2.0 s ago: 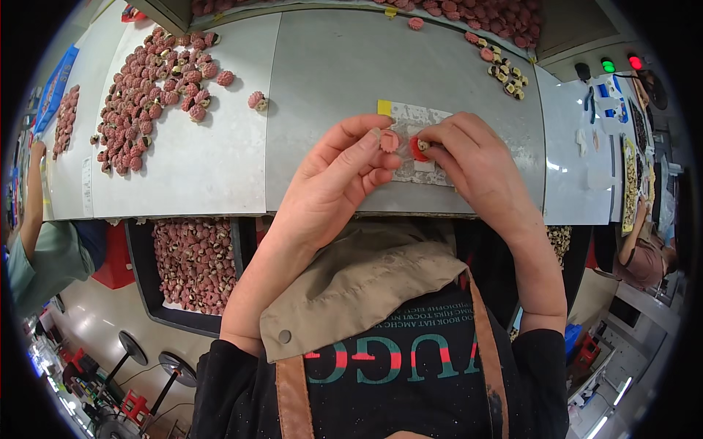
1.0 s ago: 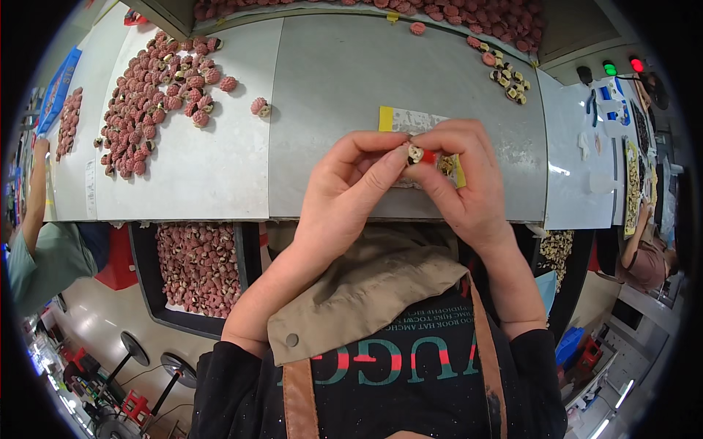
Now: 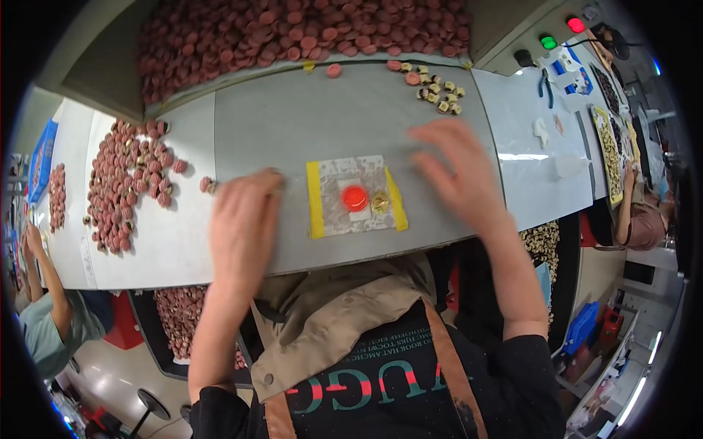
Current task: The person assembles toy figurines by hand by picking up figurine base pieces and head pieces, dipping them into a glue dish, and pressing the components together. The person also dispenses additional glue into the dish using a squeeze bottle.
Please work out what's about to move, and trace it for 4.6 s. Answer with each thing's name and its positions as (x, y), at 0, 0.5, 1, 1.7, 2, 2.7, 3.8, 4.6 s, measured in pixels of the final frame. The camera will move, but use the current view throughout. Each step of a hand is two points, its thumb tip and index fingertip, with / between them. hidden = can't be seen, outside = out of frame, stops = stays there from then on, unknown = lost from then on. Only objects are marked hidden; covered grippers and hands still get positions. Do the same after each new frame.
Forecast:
pink figurine base: (282, 189) (187, 165) stops
cream and black figurine head: (314, 194) (245, 174) (188, 160) stops
pink figurine base: (394, 66) (361, 89) (325, 117) (291, 197) (304, 195) (306, 201) (323, 207) (340, 220)
cream and black figurine head: hidden hidden hidden (405, 170) (403, 169) (393, 181) (345, 205) (354, 217)
left hand: (272, 198)/(273, 178) (405, 85)/(411, 71) (333, 127)/(331, 110) (271, 206)/(287, 176) (277, 205)/(299, 180) (275, 208)/(303, 183) (295, 208)/(317, 193) (333, 234)/(315, 187)
right hand: (422, 159)/(419, 133) (425, 89)/(422, 68) (408, 104)/(403, 86) (411, 175)/(413, 159) (402, 178)/(400, 160) (411, 184)/(404, 169) (340, 217)/(332, 199) (339, 228)/(326, 210)

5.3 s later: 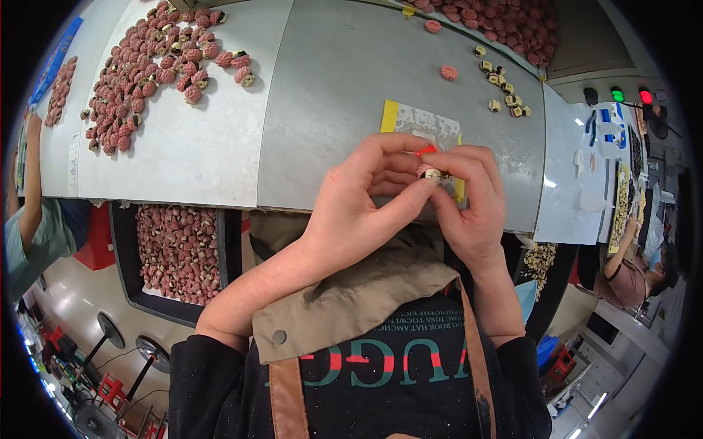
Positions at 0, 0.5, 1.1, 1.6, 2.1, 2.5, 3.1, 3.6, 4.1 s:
pink figurine base: (426, 170) (424, 174) hidden hidden (214, 78) stops
cream and black figurine head: (433, 175) (429, 179) (425, 185) (318, 120) (222, 77) stops
pink figurine base: (448, 72) (448, 72) (448, 72) (448, 72) (417, 99) (383, 132) (386, 137) (386, 137) (402, 146)
cream and black figurine head: (494, 105) (494, 105) (494, 105) (503, 106) (493, 130) (488, 116) (479, 125) (427, 154) (425, 147)
left hand: (422, 184)/(418, 140) (410, 168)/(424, 136) (420, 182)/(425, 140) (317, 73)/(322, 45) (430, 82)/(432, 71) (373, 125)/(395, 107) (365, 131)/(391, 113) (370, 137)/(390, 113) (385, 139)/(403, 127)
right hand: (425, 184)/(431, 158) (412, 190)/(424, 161) (409, 196)/(418, 166) (503, 116)/(505, 98) (494, 141)/(493, 122) (490, 125)/(491, 109) (488, 136)/(486, 121) (440, 162)/(432, 144) (434, 158)/(434, 135)

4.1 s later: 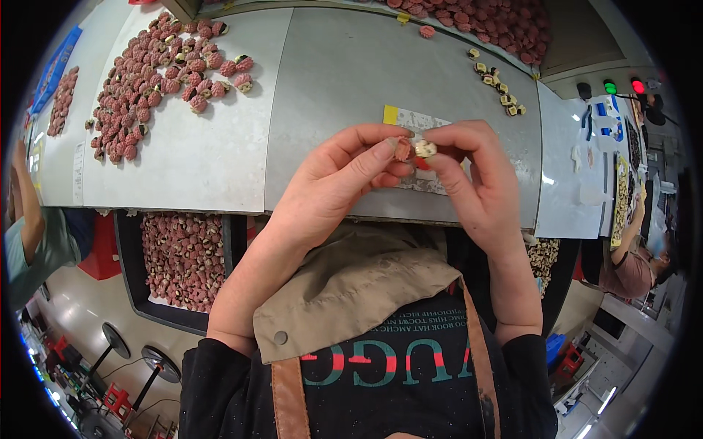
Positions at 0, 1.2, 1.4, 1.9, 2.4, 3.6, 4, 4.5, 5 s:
pink figurine base: (402, 149) (413, 169) (416, 171) (418, 171) hidden (469, 172) (468, 167) (454, 163) (439, 158)
cream and black figurine head: (424, 148) (425, 169) (428, 171) (430, 174) hidden (525, 193) (517, 187) (498, 178) (477, 168)
left hand: (385, 142)/(403, 131) (409, 163)/(409, 132) (409, 154)/(415, 130) (410, 159)/(413, 127) (294, 91)/(297, 75) (494, 177)/(489, 161) (480, 164)/(478, 156) (448, 127)/(443, 122) (433, 143)/(447, 157)
right hand: (433, 159)/(432, 137) (406, 190)/(419, 153) (406, 191)/(421, 154) (405, 185)/(419, 156) (514, 127)/(516, 109) (467, 199)/(484, 151) (468, 188)/(496, 174) (466, 179)/(492, 163) (484, 184)/(484, 164)

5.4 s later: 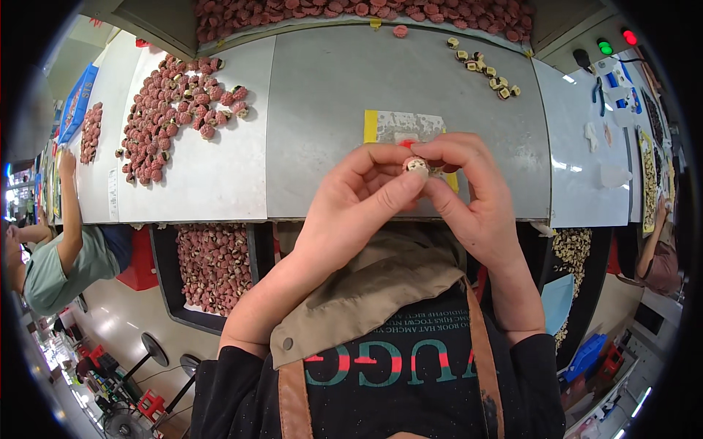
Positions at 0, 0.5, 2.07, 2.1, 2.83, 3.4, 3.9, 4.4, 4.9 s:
pink figurine base: (412, 165) (411, 180) (413, 184) (413, 184) hidden hidden hidden hidden hidden
cream and black figurine head: (417, 167) (417, 185) (404, 182) (404, 182) hidden hidden hidden hidden hidden
pink figurine base: (400, 31) (400, 31) (400, 31) (400, 31) (400, 31) (374, 69) (344, 121) (381, 138) (379, 141)
cream and black figurine head: hidden hidden hidden hidden hidden hidden hidden (461, 116) (405, 153)
left hand: (412, 172)/(414, 157) (413, 195)/(410, 171) (386, 171)/(412, 171) (386, 171)/(413, 171) (250, 97)/(241, 87) (401, 51)/(409, 37) (331, 117)/(347, 103) (356, 135)/(385, 120) (360, 136)/(383, 119)
right hand: (426, 184)/(420, 150) (424, 193)/(417, 171) unknown

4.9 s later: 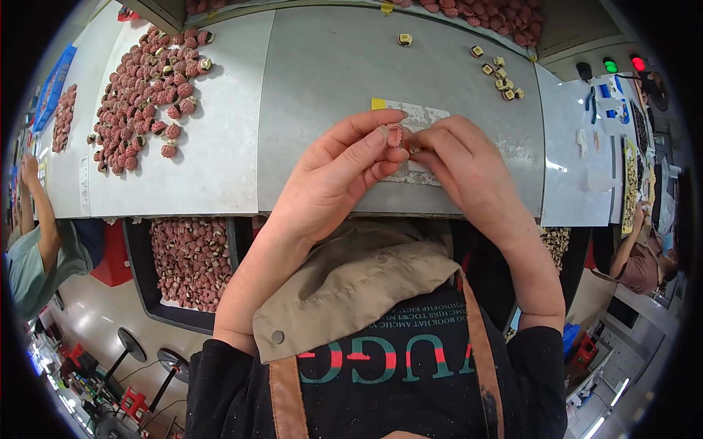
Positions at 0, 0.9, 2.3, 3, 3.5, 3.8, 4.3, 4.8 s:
pink figurine base: (394, 136) (398, 135) (409, 150) (287, 75) (219, 47) stops
cream and black figurine head: (414, 149) (409, 135) (398, 147) hidden hidden hidden (218, 53) (218, 53)
cream and black figurine head: (404, 40) (404, 40) (404, 40) (404, 40) (406, 47) (348, 92) (379, 75) (379, 75)
left hand: (375, 129)/(396, 112) (390, 138)/(397, 121) (386, 132)/(406, 125) (254, 94)/(250, 75) (409, 54)/(409, 41) (361, 99)/(359, 86) (420, 18)/(417, 0) (390, 28)/(389, 17)
right hand: (426, 155)/(423, 141) (415, 152)/(415, 131) (418, 170)/(425, 138) (491, 123)/(483, 111) (485, 80)/(486, 71) (457, 107)/(466, 95) (467, 114)/(469, 96) (468, 115)/(472, 102)

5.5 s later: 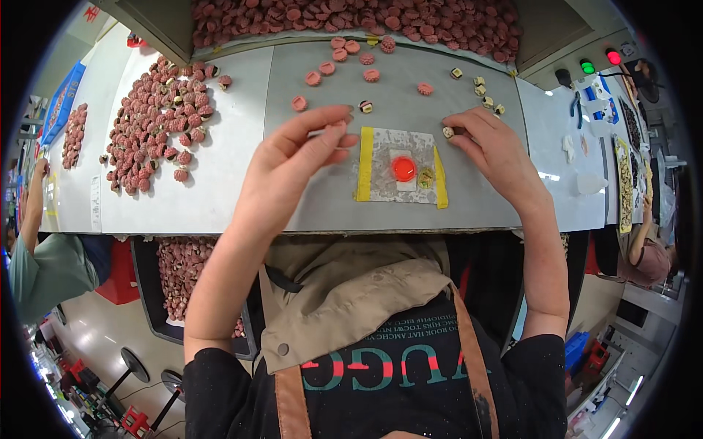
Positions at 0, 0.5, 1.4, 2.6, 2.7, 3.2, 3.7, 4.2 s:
cream and black figurine head: (448, 132) (404, 164) (411, 157) (395, 192) (394, 190) (363, 182) hidden hidden
pink figurine base: (336, 128) (377, 171) (371, 166) (391, 186) (390, 185) hidden hidden hidden
pink figurine base: (299, 104) (299, 104) (299, 104) (299, 104) (299, 104) (299, 104) (299, 104) (333, 137)
left hand: (336, 129)/(345, 114) (379, 181)/(381, 153) (352, 163)/(371, 147) (397, 200)/(382, 145) (396, 203)/(383, 150) (359, 193)/(357, 166) (256, 120)/(253, 96) (345, 144)/(345, 124)
right hand: (460, 138)/(452, 126) (415, 173)/(411, 159) (422, 167)/(414, 155) (391, 197)/(396, 174) (392, 194)/(396, 177) (417, 190)/(419, 165) (463, 80)/(461, 66) (447, 144)/(448, 133)

